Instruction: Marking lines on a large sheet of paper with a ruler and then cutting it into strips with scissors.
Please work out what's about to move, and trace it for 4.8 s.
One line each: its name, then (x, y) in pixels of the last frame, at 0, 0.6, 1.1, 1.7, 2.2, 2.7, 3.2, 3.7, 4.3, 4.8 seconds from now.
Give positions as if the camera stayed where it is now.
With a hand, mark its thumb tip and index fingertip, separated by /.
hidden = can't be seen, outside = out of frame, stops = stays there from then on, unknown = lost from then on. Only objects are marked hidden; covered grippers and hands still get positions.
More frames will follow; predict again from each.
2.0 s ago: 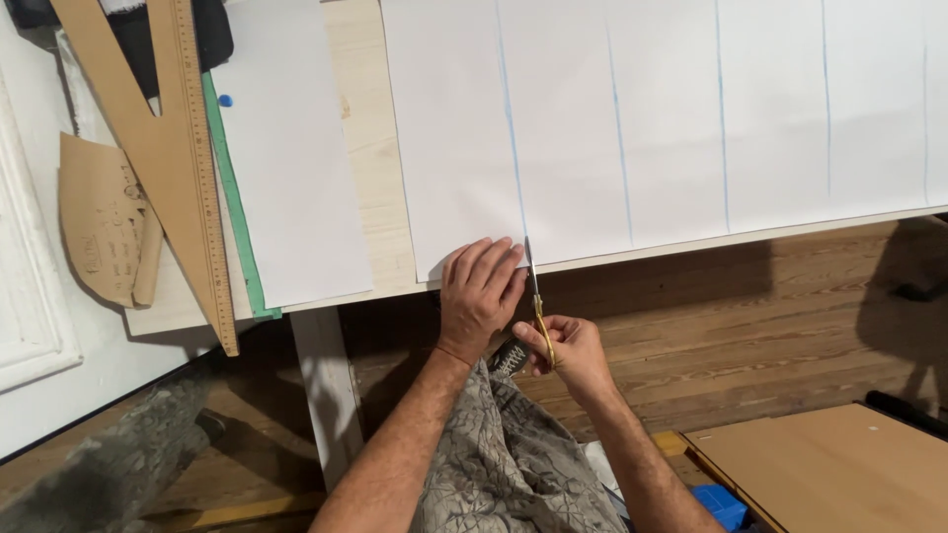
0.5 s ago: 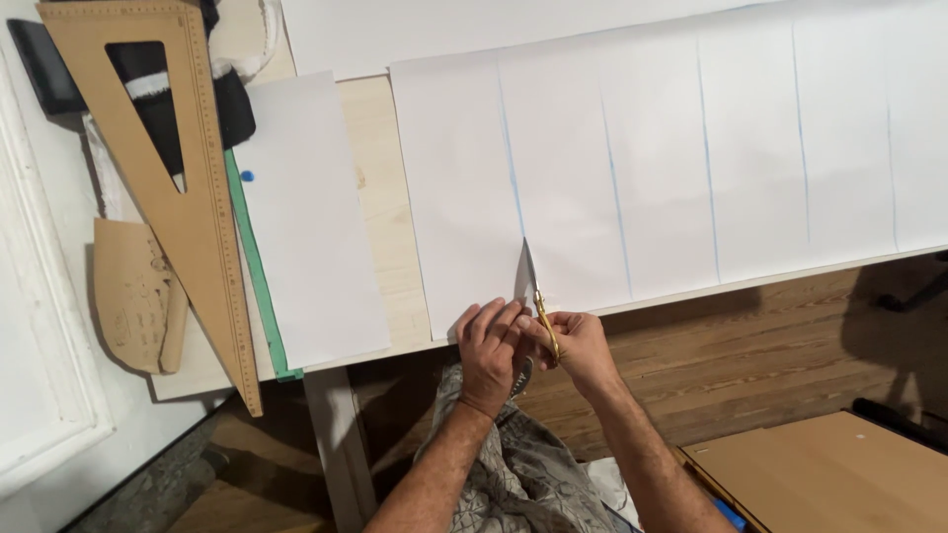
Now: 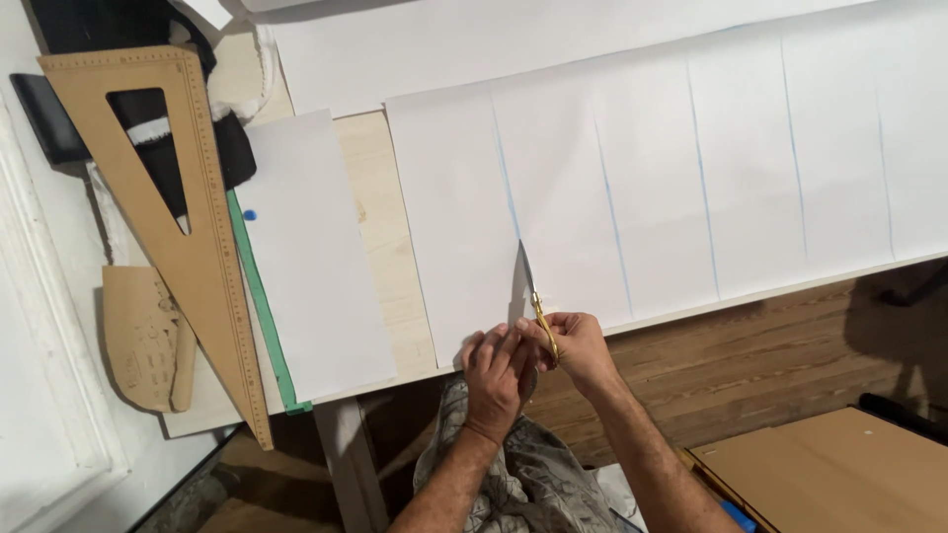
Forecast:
gold-handled scissors: (536, 301) (529, 269) (523, 246) (515, 209) (509, 176) (502, 152) (493, 122) (626, 335) (621, 366) (608, 353)
large white paper sheet with blue lines: (681, 178) (679, 166) (681, 159) (676, 156) (678, 153) (679, 158) (692, 156) (794, 159) (810, 178) (793, 179)
white paper strip: hidden hidden hidden hidden hidden hidden (464, 232) (414, 227) (398, 218) (398, 218)
left hand: (533, 352)/(532, 338) (534, 348)/(534, 328) (540, 349)/(543, 320) (534, 345)/(540, 319) (533, 346)/(540, 320) (522, 346)/(541, 325) (525, 349)/(541, 329) (528, 348)/(521, 321) (582, 304)/(551, 275) (570, 305)/(543, 276)
right hand: (515, 323)/(526, 336) (508, 291)/(523, 310) (502, 266)/(522, 288) (494, 228)/(502, 247) (488, 194)/(497, 215) (481, 169)/(493, 191) (471, 136)/(484, 162) (610, 360)/(616, 378) (613, 382)/(614, 399) (594, 376)/(598, 385)

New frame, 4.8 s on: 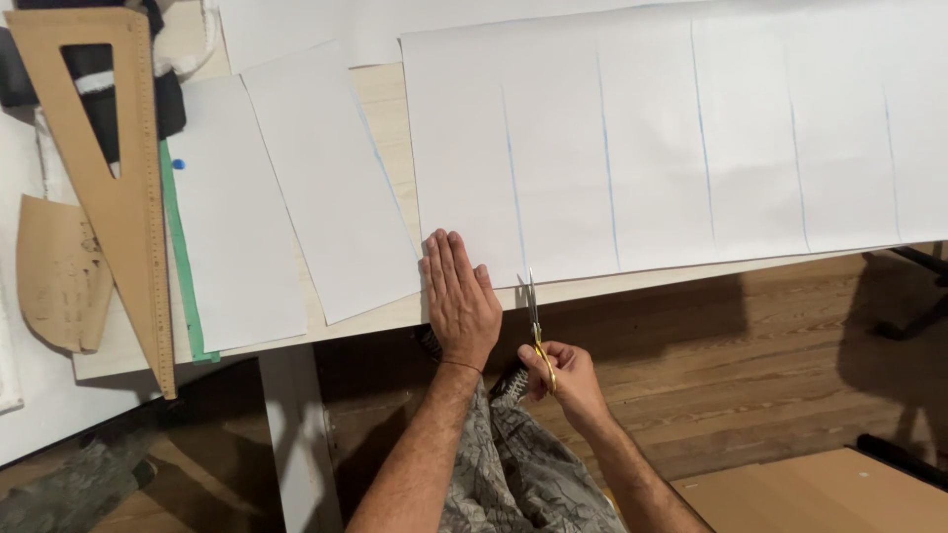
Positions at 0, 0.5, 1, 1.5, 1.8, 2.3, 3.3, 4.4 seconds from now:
gold-handled scissors: (536, 330) (538, 330) (538, 331) (539, 334) (536, 333) (536, 318) (527, 248) (519, 175)
large white paper sheet with blue lines: (702, 136) (697, 143) (698, 145) (704, 145) (701, 143) (702, 141) (701, 121) (701, 111)
left hand: (483, 264)/(456, 232) (484, 261)/(456, 229) (509, 297)/(507, 263) (517, 317)/(524, 285) (514, 324)/(526, 288) (516, 328)/(524, 287) (528, 317)/(517, 281) (517, 317)/(519, 280)
right hand: (518, 352)/(525, 364) (517, 354)/(525, 362) (516, 354)/(528, 363) (516, 358)/(529, 368) (515, 359)/(527, 369) (515, 341)/(526, 353) (508, 265)/(516, 285) (498, 191)/(505, 209)

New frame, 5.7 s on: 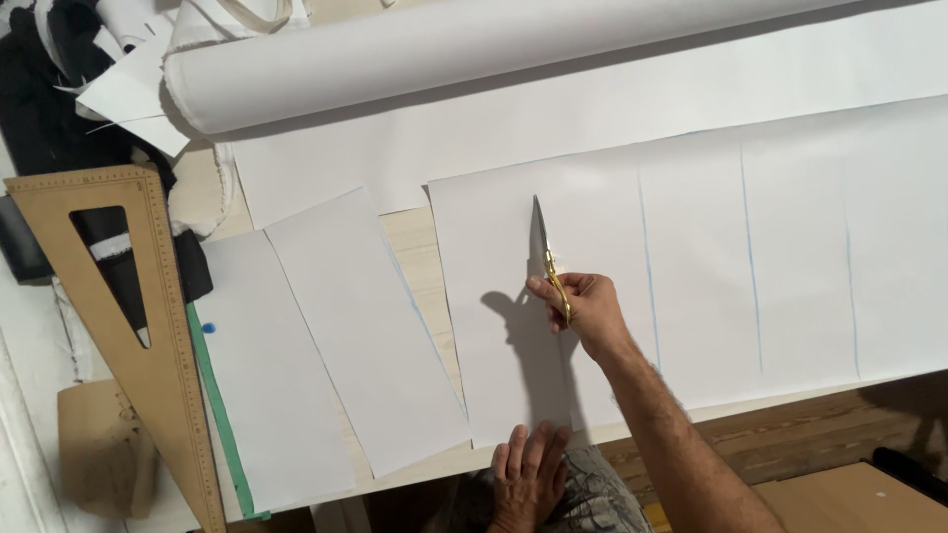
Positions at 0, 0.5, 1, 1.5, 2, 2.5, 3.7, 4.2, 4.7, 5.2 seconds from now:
gold-handled scissors: (548, 261) (546, 238) (549, 281) (552, 282) (563, 260) (673, 490) (625, 454) stops
large white paper sheet with blue lines: (749, 264) (749, 265) (760, 288) (763, 291) (774, 298) (846, 311) (797, 329) stops
white paper strip: hidden hidden hidden (511, 345) (505, 348) (452, 295) (447, 282) stops
left hand: (565, 465)/(563, 432) (568, 464)/(564, 432) (596, 452)/(594, 409) (622, 440)/(619, 401) (626, 442)/(622, 400) (571, 421)/(569, 377) (551, 407)/(554, 371) stops
right hand: (529, 280)/(536, 297) (526, 257)/(531, 272) (531, 299)/(537, 314) (531, 300)/(538, 315) (548, 286)/(551, 296) (660, 512)/(660, 526) (609, 483)/(615, 485) stops

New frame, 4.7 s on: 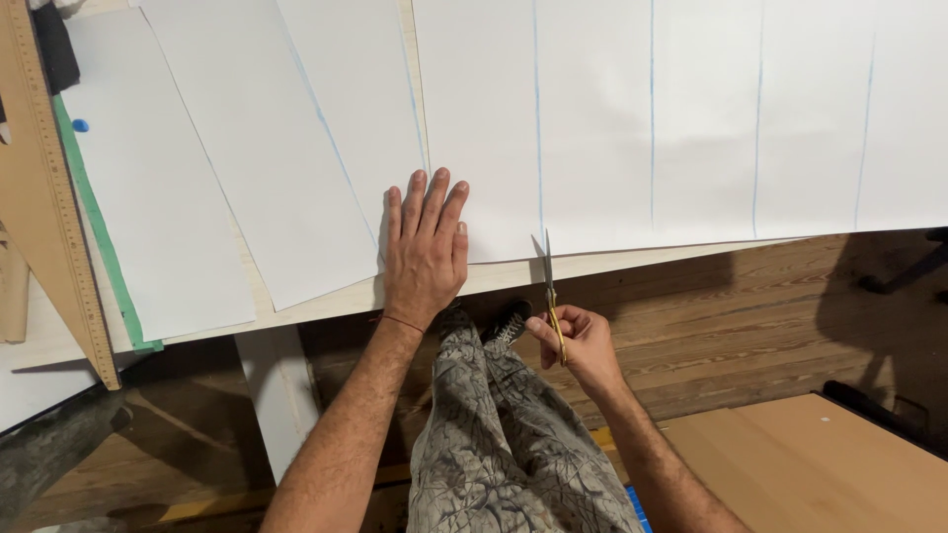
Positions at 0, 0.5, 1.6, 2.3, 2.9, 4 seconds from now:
gold-handled scissors: (551, 296) (550, 296) (549, 293) (551, 254) (551, 197) (542, 101)
large white paper sheet with blue lines: (723, 118) (726, 119) (746, 115) (759, 83) (769, 51) (776, 11)
left hand: (463, 225)/(467, 184) (467, 225)/(468, 183) (536, 299)/(541, 254) (541, 297)/(543, 255) (539, 296)/(541, 254) (545, 291)/(547, 245)
right hand: (529, 325)/(538, 330) (528, 326)/(538, 331) (524, 317)/(535, 327) (525, 275)/(536, 292) (526, 216)/(538, 239) (514, 115)/(521, 145)

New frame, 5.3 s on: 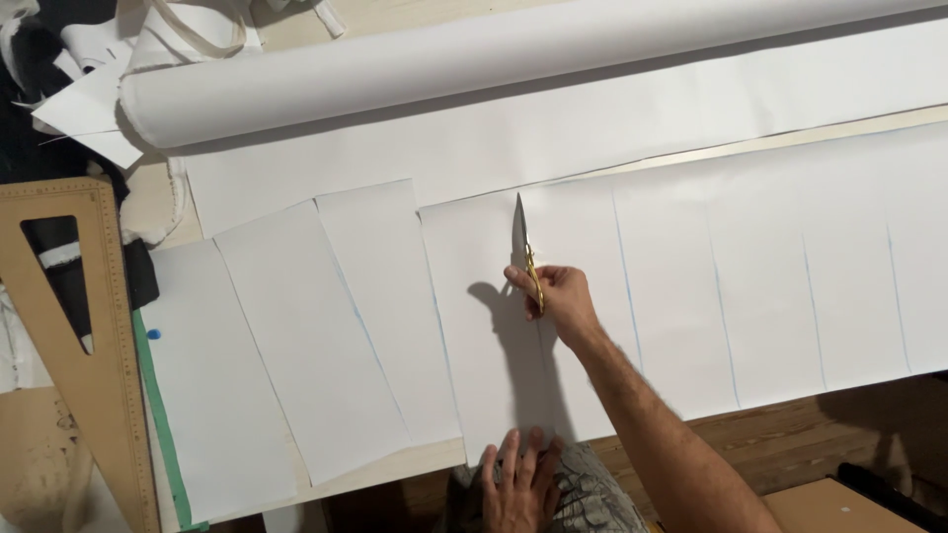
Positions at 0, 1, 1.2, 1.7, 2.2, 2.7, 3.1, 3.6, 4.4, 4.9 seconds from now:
gold-handled scissors: (529, 255) (538, 269) (613, 364) (671, 497) (646, 466) (638, 452) (643, 456) (643, 458) (640, 422) (640, 393)
large white paper sheet with blue lines: (717, 284) (787, 312) (787, 312) (863, 353) (849, 359) (823, 360) (826, 359) (815, 338) (813, 314) (806, 295)
white paper strip: (492, 326) (487, 350) (470, 324) (472, 332) stops
left hand: (563, 477)/(558, 439) (594, 443)/(591, 402) (588, 426)/(576, 374) (611, 390)/(580, 356) (606, 385)/(580, 355) (605, 384)/(577, 352) (612, 387)/(588, 355) (618, 444)/(634, 422) (632, 452)/(636, 423) (634, 448)/(635, 421)
right hand: (506, 269)/(520, 292) (518, 294)/(528, 308) (596, 393)/(606, 410) (665, 517)/outside (631, 493)/(637, 498) (623, 480)/(628, 483) (625, 484)/(634, 487) (627, 486)/(634, 490) (625, 447)/(632, 455) (622, 415)/(629, 424)

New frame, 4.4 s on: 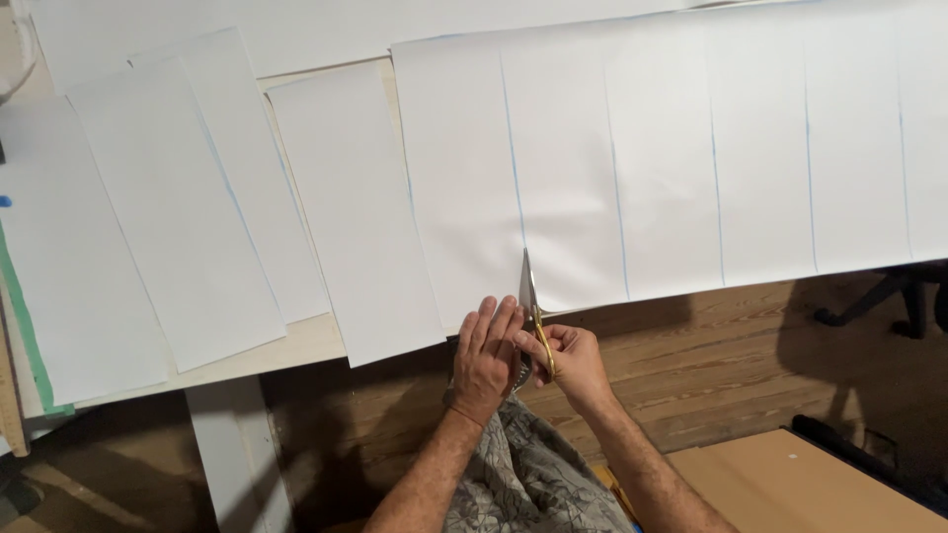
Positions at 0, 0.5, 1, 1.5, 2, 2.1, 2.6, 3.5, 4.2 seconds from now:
gold-handled scissors: (535, 312) (531, 277) (526, 235) (522, 201) (518, 171) (516, 160) (509, 126) (500, 66) (498, 75)
large white paper sheet with blue lines: (689, 151) (687, 135) (688, 121) (686, 108) (686, 105) (685, 103) (683, 101) (683, 94) (742, 84)
left hand: (520, 339)/(525, 308) (524, 337)/(525, 307) (525, 336)/(522, 303) (524, 339)/(520, 302) (521, 337)/(518, 305) (521, 338)/(519, 303) (520, 335)/(519, 300) (520, 332)/(517, 298) (514, 358)/(519, 322)
right hand: (514, 336)/(526, 347) (508, 297)/(520, 310) (504, 256)/(513, 274) (499, 220)/(512, 239) (494, 189)/(504, 209) (492, 179)/(502, 201) (486, 142)/(492, 165) (475, 81)/(491, 111) (478, 85)/(492, 121)

